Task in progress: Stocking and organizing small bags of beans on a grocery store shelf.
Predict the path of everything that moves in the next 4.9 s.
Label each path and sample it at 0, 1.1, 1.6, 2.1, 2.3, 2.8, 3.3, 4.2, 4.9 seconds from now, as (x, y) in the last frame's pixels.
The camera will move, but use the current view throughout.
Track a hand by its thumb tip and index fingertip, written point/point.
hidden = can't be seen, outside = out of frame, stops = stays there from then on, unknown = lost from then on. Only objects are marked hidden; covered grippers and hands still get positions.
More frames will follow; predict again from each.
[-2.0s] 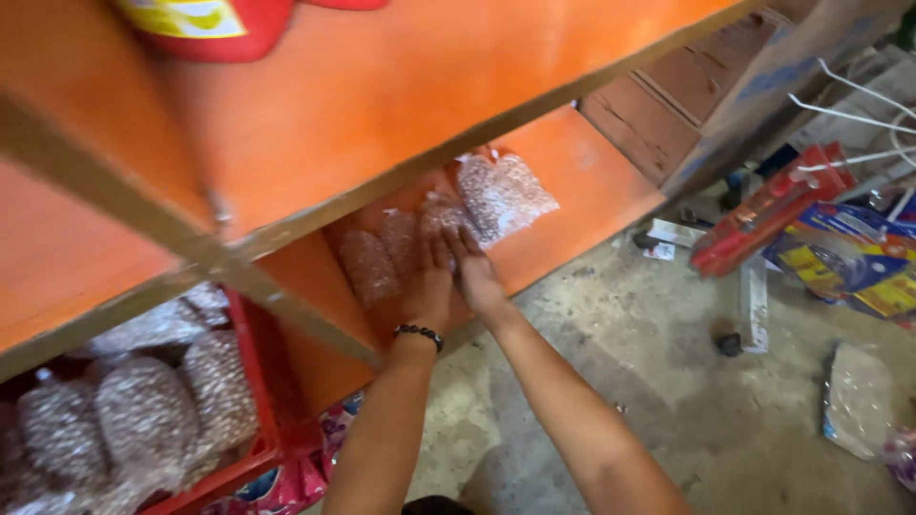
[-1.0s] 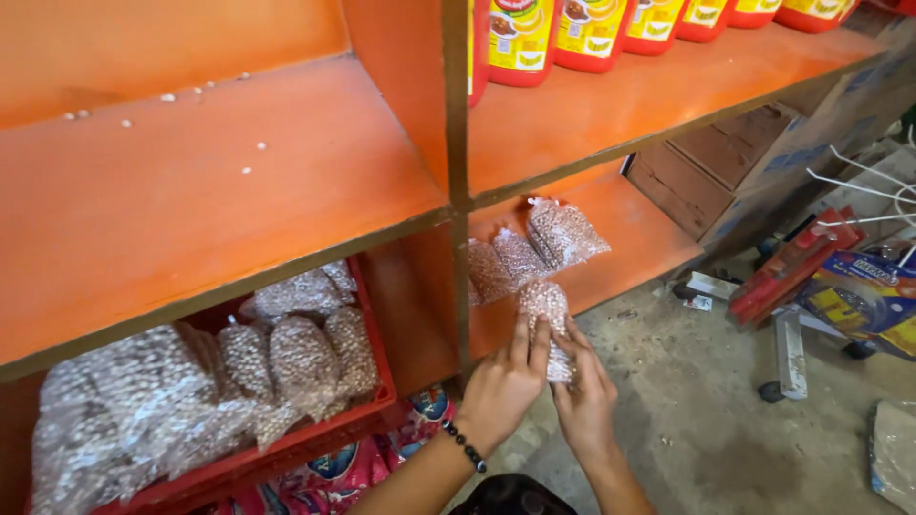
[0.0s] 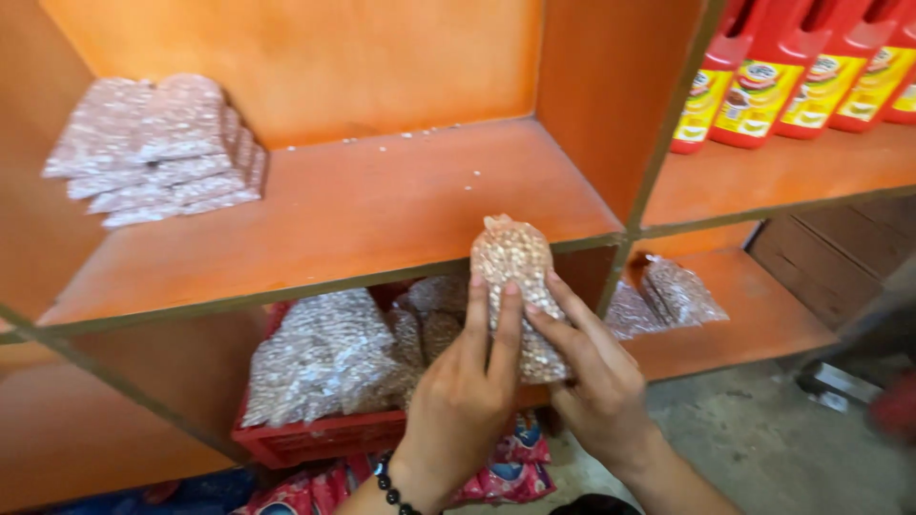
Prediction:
small clear bag of beans: (518, 298) (220, 137) (65, 80) (84, 84) (84, 89) (85, 92) (82, 97) (65, 106) (50, 105)
left hand: (497, 348)/(506, 286) (227, 204)/(199, 121) (75, 130)/(36, 53) (72, 115)/(64, 60) (76, 114)/(64, 81) (83, 121)/(69, 91) (85, 138)/(80, 96) (98, 160)/(73, 104) (87, 157)/(69, 111)
right hand: (564, 362)/(538, 310) (277, 191)/(231, 129) (125, 124)/(60, 59) (136, 117)/(85, 62) (121, 136)/(75, 67) (131, 86)/(82, 51) (129, 89)/(85, 59) (123, 91)/(88, 57) (179, 136)/(145, 127)

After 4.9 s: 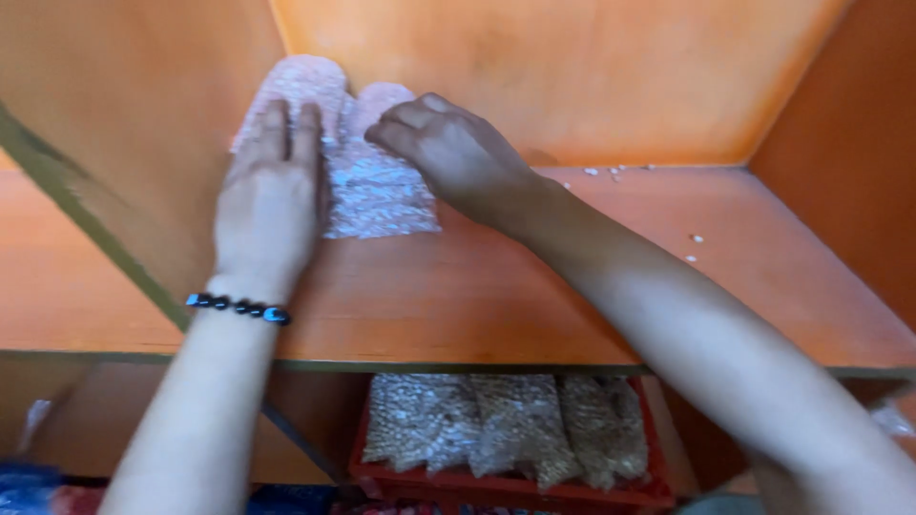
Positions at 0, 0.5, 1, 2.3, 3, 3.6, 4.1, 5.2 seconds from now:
small clear bag of beans: (293, 104) (311, 126) stops
small clear bag of beans: (797, 381) (797, 381) (797, 381) (797, 381) (797, 381) (800, 377) (815, 401) (823, 457)
left hand: (308, 161)/(301, 109) (345, 186)/(329, 154) (624, 392)/(658, 353) (758, 458)/(748, 456) (761, 424)/(754, 394) (757, 421)/(750, 396) (767, 428)/(767, 419) (778, 494)/(784, 464)
right hand: (411, 153)/(377, 138) (640, 306)/(654, 287) (883, 448)/(889, 433) (822, 454)/(806, 440) (780, 413)/(771, 391) (783, 412)/(777, 400) (808, 442)/(799, 427) (781, 495)/(799, 457)

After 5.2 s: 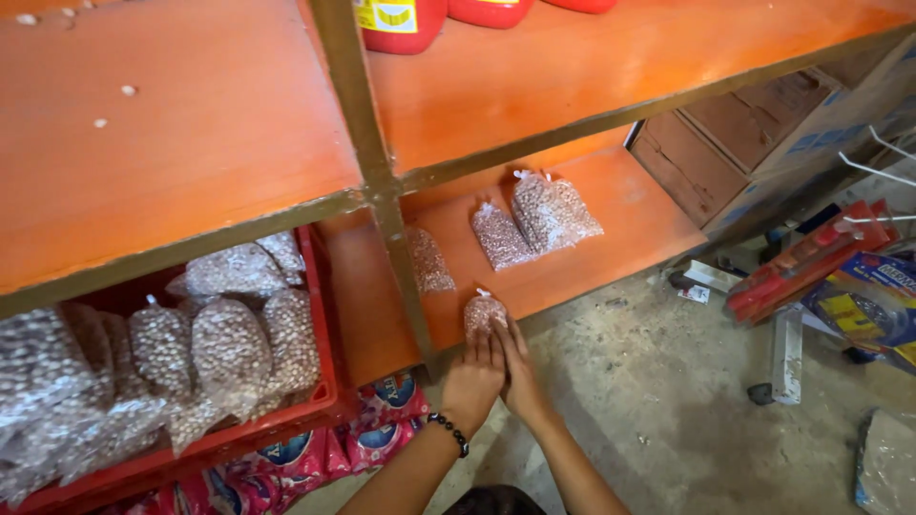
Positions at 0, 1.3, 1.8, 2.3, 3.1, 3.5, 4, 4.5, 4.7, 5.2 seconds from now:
small clear bag of beans: (485, 320) (388, 457) hidden hidden hidden hidden hidden hidden hidden hidden
right hand: (492, 361)/(497, 320) (485, 439)/(465, 384) outside outside unknown

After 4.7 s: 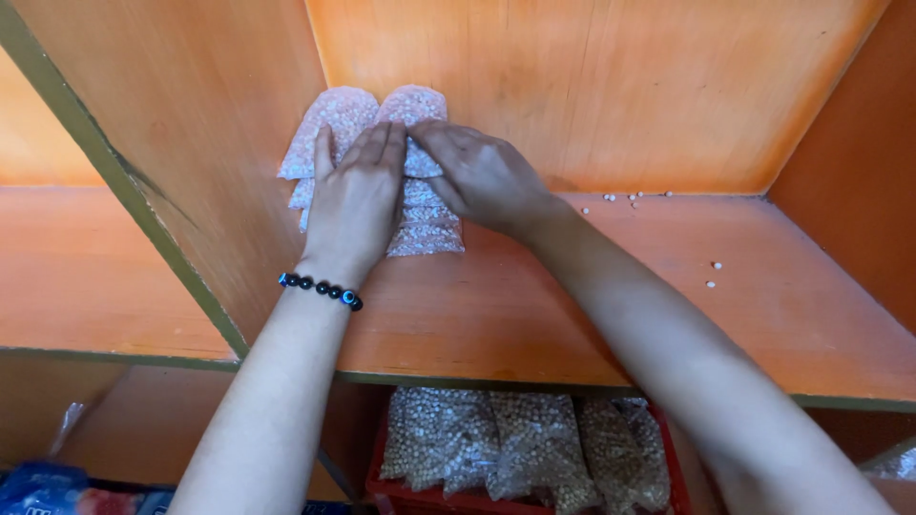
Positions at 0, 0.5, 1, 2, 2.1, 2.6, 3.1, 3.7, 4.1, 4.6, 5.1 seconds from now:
left hand: (386, 177)/(394, 126) (383, 175)/(397, 130) (381, 175)/(406, 118) (445, 203)/(417, 126) (441, 201)/(414, 127) (468, 216)/(461, 135) (767, 447)/(866, 426) outside outside/(807, 484) (785, 499)/(777, 464) (778, 503)/(774, 474)
right hand: (428, 177)/(414, 128) (443, 123)/(415, 87) (430, 114)/(405, 83) (526, 197)/(519, 190) (541, 219)/(546, 213) (771, 311)/(759, 291) outside outside (831, 483)/(819, 467) (772, 451)/(766, 422) (756, 437)/(751, 411)

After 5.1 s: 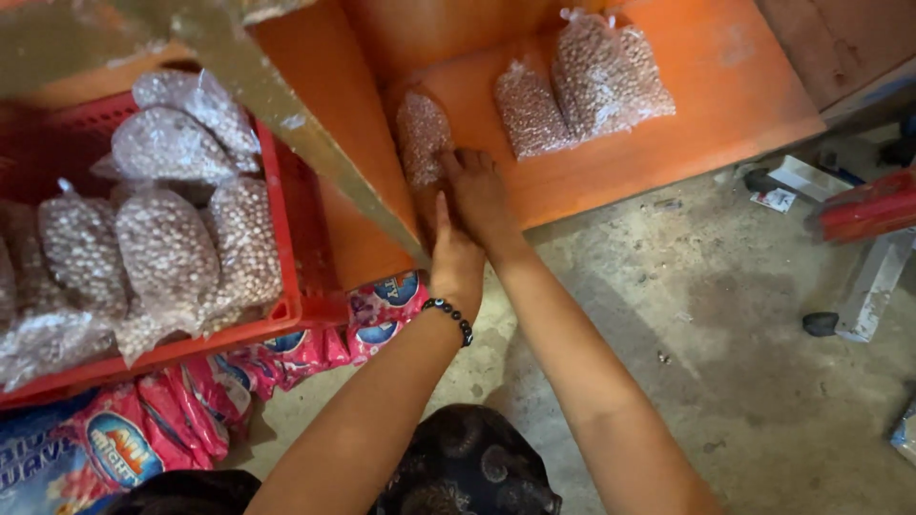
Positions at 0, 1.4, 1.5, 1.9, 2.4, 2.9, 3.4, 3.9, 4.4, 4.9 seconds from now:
small clear bag of beans: (424, 139) (484, 272) (484, 287) (335, 470) hidden hidden hidden hidden hidden hidden
left hand: (472, 250)/(475, 217) (522, 314)/(519, 300) (525, 341)/(523, 322) outside/(403, 496) unknown
right hand: (449, 182)/(440, 151) (515, 297)/(514, 267) (521, 315)/(521, 280) (465, 438)/(484, 379) unknown

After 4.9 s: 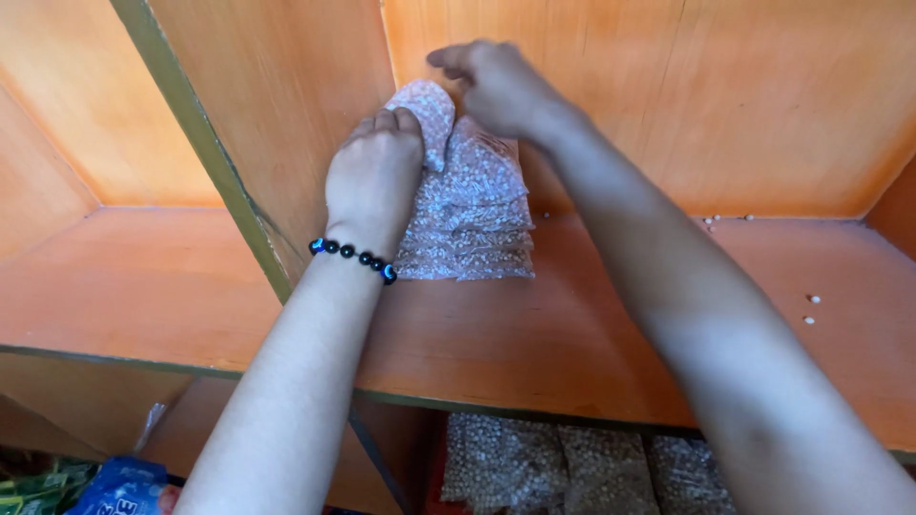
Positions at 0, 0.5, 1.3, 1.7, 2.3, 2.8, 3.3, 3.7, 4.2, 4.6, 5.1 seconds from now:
small clear bag of beans: (421, 120) (408, 121) (406, 128) (411, 137) (411, 137) hidden hidden hidden hidden hidden hidden
left hand: (395, 143)/(393, 134) (398, 145)/(393, 103) (447, 194)/(405, 139) (432, 200)/(403, 137) (635, 318)/(638, 252) outside outside outside outside outside outside
right hand: (455, 99)/(422, 72) (410, 106)/(405, 85) (459, 100)/(437, 77) (519, 149)/(541, 143) outside outside outside outside outside outside/(900, 504) outside

